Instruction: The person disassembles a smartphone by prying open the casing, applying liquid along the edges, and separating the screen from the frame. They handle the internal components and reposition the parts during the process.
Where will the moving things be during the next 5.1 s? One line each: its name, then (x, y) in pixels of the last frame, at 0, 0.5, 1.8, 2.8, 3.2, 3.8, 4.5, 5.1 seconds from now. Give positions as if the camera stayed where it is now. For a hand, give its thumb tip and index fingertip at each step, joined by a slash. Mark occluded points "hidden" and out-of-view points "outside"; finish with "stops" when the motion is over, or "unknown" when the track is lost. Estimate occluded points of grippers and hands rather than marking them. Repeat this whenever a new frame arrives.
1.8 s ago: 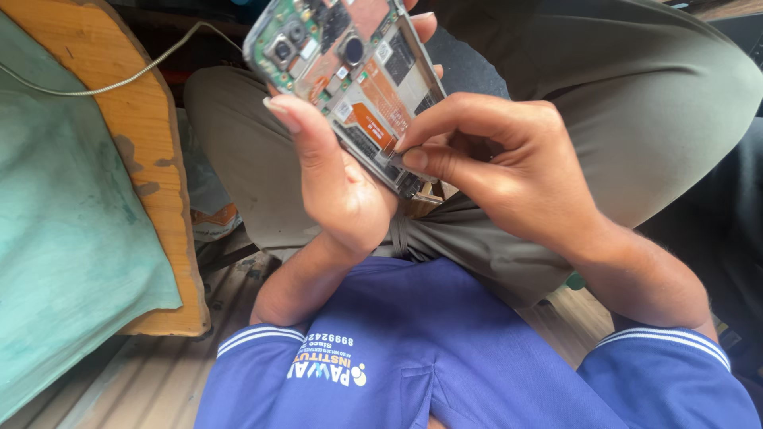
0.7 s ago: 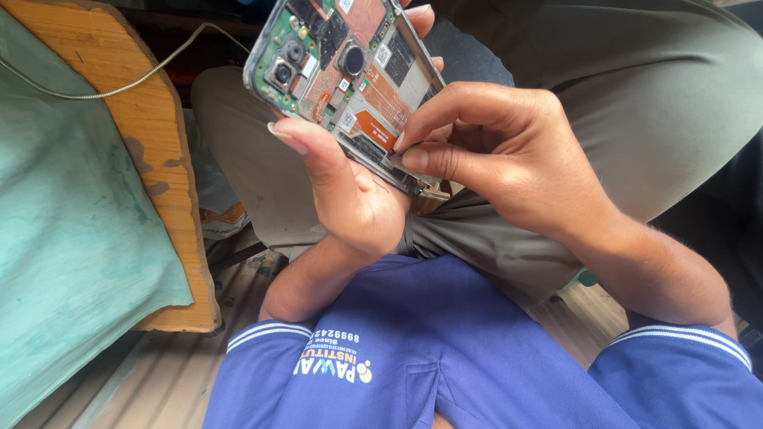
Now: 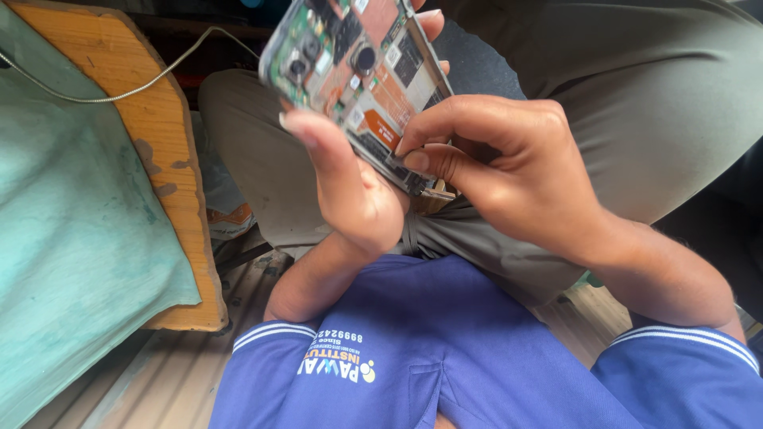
opened smartphone with cracked screen: (360, 86) (375, 89) (360, 88) (437, 106) (412, 77) (405, 99) (339, 118) (340, 132)
clear plastic film: hidden hidden hidden hidden (451, 154) (481, 103) (428, 81) hidden
left hand: (282, 133)/(370, 45) (313, 137)/(346, 34) (317, 194)/(305, 62) (437, 222)/(393, 88) (371, 166)/(372, 38) (356, 116)/(391, 51) (255, 92)/(349, 47) (255, 95)/(357, 60)
right hand: (421, 156)/(414, 139) (426, 162)/(417, 148) (409, 170)/(409, 146) (420, 186)/(450, 161) (432, 165)/(433, 167) (487, 125)/(469, 123) (458, 127)/(438, 90) (452, 122)/(416, 56)

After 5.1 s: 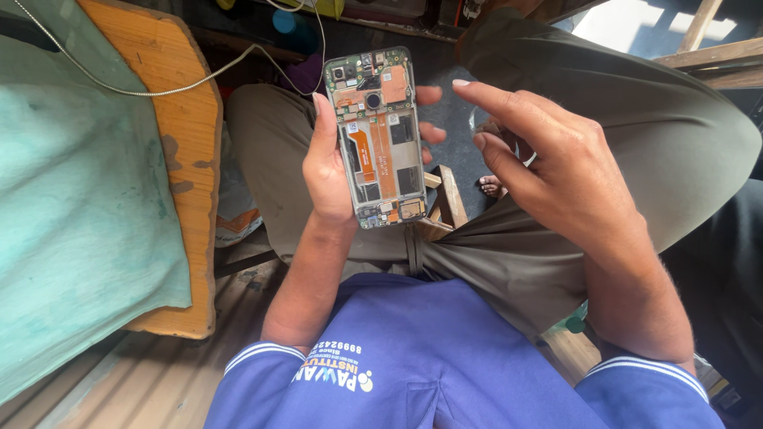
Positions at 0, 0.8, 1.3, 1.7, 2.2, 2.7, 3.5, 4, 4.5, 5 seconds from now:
opened smartphone with cracked screen: (377, 138) (370, 143) (381, 147) (402, 142) (402, 137) (408, 144) (406, 146) (408, 134) (381, 118) (316, 86)
left hand: (310, 94)/(402, 79) (292, 101)/(394, 78) (288, 117)/(404, 87) (297, 133)/(401, 60) (311, 150)/(400, 55) (318, 151)/(412, 56) (347, 119)/(415, 85) (364, 130)/(417, 53) (305, 101)/(374, 32) (215, 71)/(306, 7)
right hand: (480, 141)/(461, 79) (572, 51)/outside unknown

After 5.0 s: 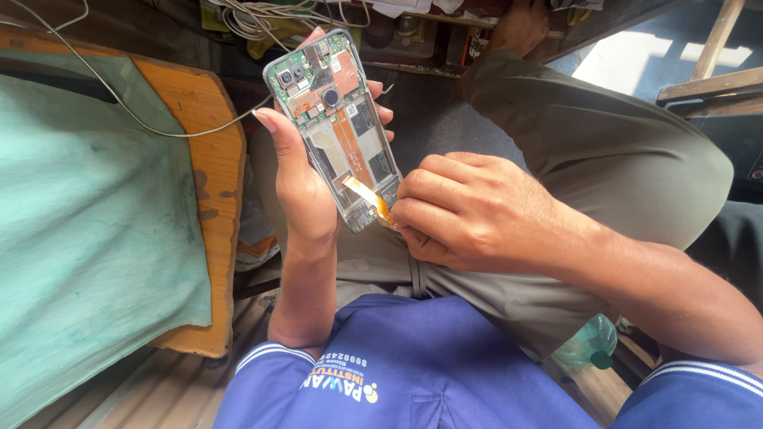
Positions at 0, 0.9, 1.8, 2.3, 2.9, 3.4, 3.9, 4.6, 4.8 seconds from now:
opened smartphone with cracked screen: (335, 129) (320, 120) (402, 96) (474, 76) (390, 139) (387, 168) (392, 183) (399, 194) (394, 196)
left hand: (256, 119)/(328, 68) (266, 134)/(252, 60) (316, 127)/(306, 74) (485, 206)/(489, 179) (359, 121)/(331, 72) (369, 151)/(344, 101) (382, 155)/(358, 112) (413, 167)/(385, 127) (411, 173)/(380, 132)
right hand: (406, 227)/(408, 215) (387, 212)/(375, 165) (488, 133)/(442, 103) (567, 131)/(516, 96) (482, 119)/(469, 104) unknown

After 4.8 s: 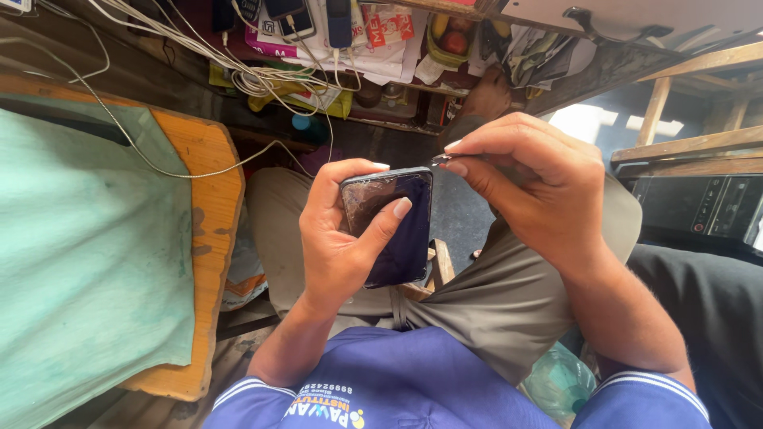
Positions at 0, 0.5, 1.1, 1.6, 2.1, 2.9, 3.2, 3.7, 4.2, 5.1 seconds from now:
opened smartphone with cracked screen: (389, 226) (385, 228) (383, 228) (381, 228) (378, 241) (373, 223) (374, 222) (375, 221) (376, 221) (383, 217)
double-edge razor blade: (445, 158) (435, 180) (433, 181) (429, 182) (423, 192) (410, 198) (411, 197) (411, 195) (408, 195) (411, 188)
left hand: (404, 207)/(378, 172) (392, 212)/(361, 178) (392, 214)/(358, 180) (395, 212)/(361, 181) (394, 223)/(354, 190) (349, 196)/(316, 181) (353, 199)/(318, 183) (353, 200)/(318, 186) (357, 205)/(322, 195) (350, 187)/(322, 173)
right hand: (455, 167)/(461, 148) (446, 186)/(452, 170) (444, 186)/(450, 172) (436, 191)/(445, 175) (439, 197)/(437, 184) (424, 204)/(427, 190) (424, 204)/(427, 189) (422, 202)/(428, 189) (421, 200)/(424, 188) (434, 189)/(429, 169)

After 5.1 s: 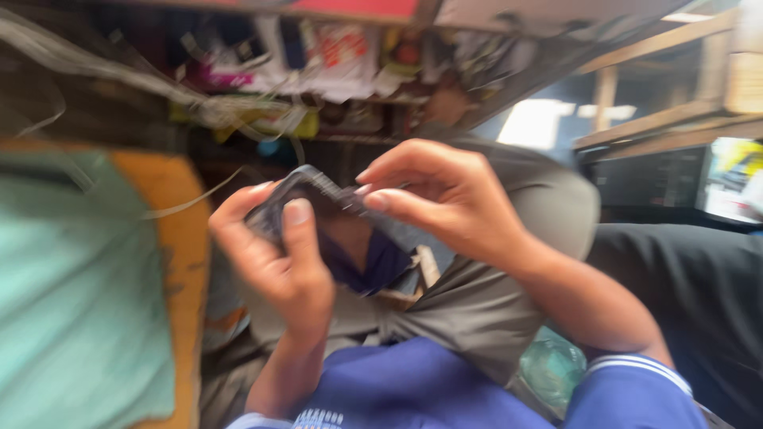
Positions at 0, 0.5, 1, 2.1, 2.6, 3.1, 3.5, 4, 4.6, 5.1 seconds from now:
opened smartphone with cracked screen: (334, 230) (333, 240) (333, 221) (399, 207) (398, 206) (397, 207) (397, 208) (399, 210) (404, 214) (412, 218)
double-edge razor blade: (355, 198) (356, 202) (359, 179) (403, 157) (403, 155) (401, 158) (400, 158) (402, 161) (408, 167) (426, 177)
teal squeeze bottle with black nozzle: hidden hidden hidden (503, 149) (489, 164) (480, 164) (479, 166) (477, 166) (481, 164) (482, 161)
left hand: (296, 205)/(265, 195) (292, 206)/(262, 193) (300, 192)/(268, 172) (371, 209)/(337, 158) (370, 208)/(337, 158) (371, 210)/(337, 161) (371, 211)/(337, 161) (374, 212)/(342, 161) (381, 217)/(350, 164) (391, 223)/(364, 167)
right hand: (377, 196)/(371, 176) outside outside (489, 195)/(547, 110) (468, 206)/(529, 130) (461, 206)/(517, 132) (460, 206)/(516, 133) (458, 208)/(514, 131) (461, 207)/(518, 129) (464, 204)/(521, 125)

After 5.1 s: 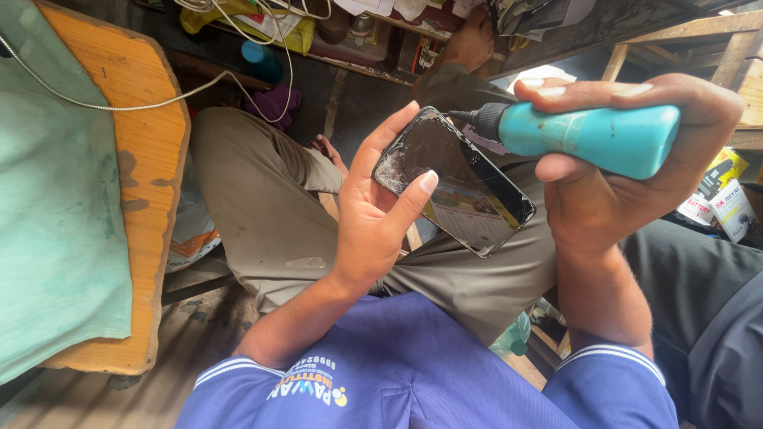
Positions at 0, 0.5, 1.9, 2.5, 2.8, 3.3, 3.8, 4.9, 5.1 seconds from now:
opened smartphone with cracked screen: (454, 180) (456, 184) (452, 184) (452, 179) (446, 170) (441, 165) (430, 159) (402, 148) (393, 147)
double-edge razor blade: (483, 138) (490, 146) (485, 147) (485, 139) (470, 119) (466, 115) (454, 109) (406, 94) (391, 91)
teal squeeze bottle with black nozzle: (579, 135) (576, 132) (567, 136) (589, 135) (591, 143) (591, 148) (590, 150) (609, 162) (608, 162)
left hand: (431, 181)/(411, 110) (436, 186)/(419, 113) (434, 183)/(418, 112) (432, 180)/(411, 107) (421, 171)/(396, 105) (414, 166)/(382, 100) (400, 161)/(364, 94) (364, 154)/(310, 80) (352, 151)/(295, 79)
right hand: (547, 179)/(636, 102) (542, 175)/(631, 100) (538, 180)/(622, 104) (562, 180)/(646, 107) (559, 186)/(648, 113) (554, 184)/(643, 119) (553, 185)/(643, 120) (575, 192)/(643, 138) (575, 194)/(649, 141)

